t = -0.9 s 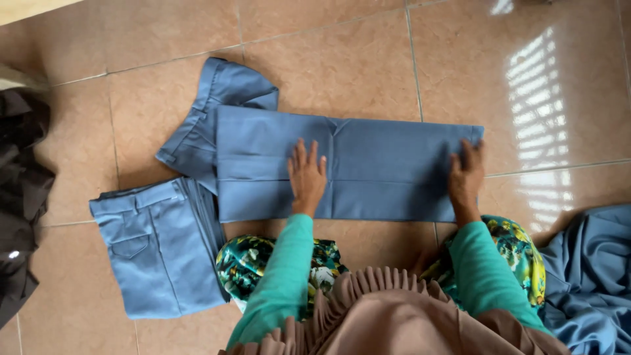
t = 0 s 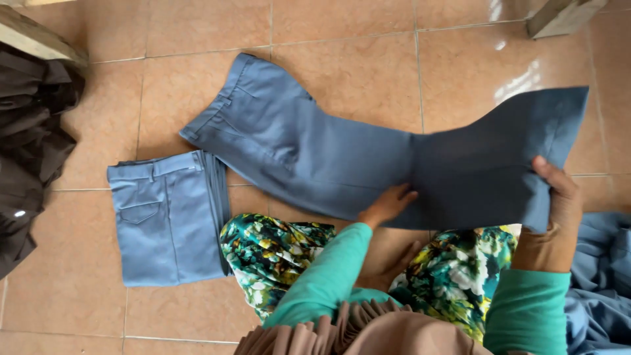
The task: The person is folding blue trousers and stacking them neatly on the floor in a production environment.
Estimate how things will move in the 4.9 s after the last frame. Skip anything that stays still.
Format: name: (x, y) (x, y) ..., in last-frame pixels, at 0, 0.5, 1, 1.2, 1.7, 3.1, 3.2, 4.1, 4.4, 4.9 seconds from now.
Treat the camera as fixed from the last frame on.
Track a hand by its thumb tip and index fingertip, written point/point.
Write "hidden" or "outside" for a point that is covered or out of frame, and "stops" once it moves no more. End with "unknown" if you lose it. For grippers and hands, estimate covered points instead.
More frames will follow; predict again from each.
blue trousers: (385, 163) (346, 134) (347, 134) (344, 138) (346, 139) (364, 173) (363, 175) (349, 178) (298, 177) (355, 161)
left hand: (414, 193)/(408, 184) (337, 155)/(353, 155) (341, 165)/(325, 148) (365, 165)/(365, 142) (359, 169)/(355, 148) (311, 184)/(305, 178) (302, 188)/(296, 181) (314, 203)/(316, 198) (311, 173)/(297, 161) (364, 212)/(360, 227)
right hand: (531, 160)/(529, 145) (379, 152)/(394, 122) (398, 151)/(404, 135) (369, 154)/(374, 136) (450, 176)/(473, 158) (379, 201)/(387, 182) (386, 208)/(395, 185) (390, 235)/(381, 202) (354, 228)/(352, 226) (386, 222)/(393, 206)

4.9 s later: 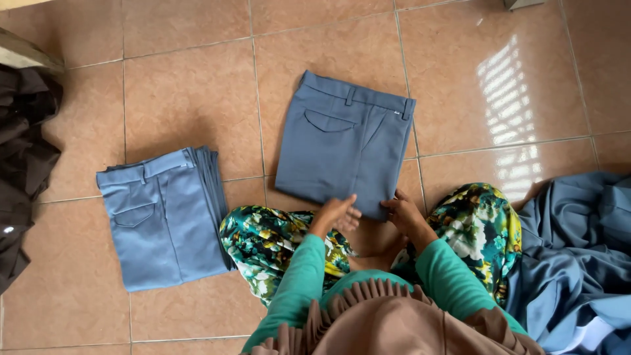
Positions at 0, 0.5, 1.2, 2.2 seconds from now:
blue trousers: (345, 145) (344, 151) (329, 165) (170, 217)
left hand: (358, 193)/(356, 210) (349, 195)/(336, 198) (285, 201)/(277, 184) (184, 268)/(171, 270)
right hand: (380, 202)/(386, 186) (368, 189)/(378, 187) (387, 120)/(394, 116) (208, 156)/(210, 142)

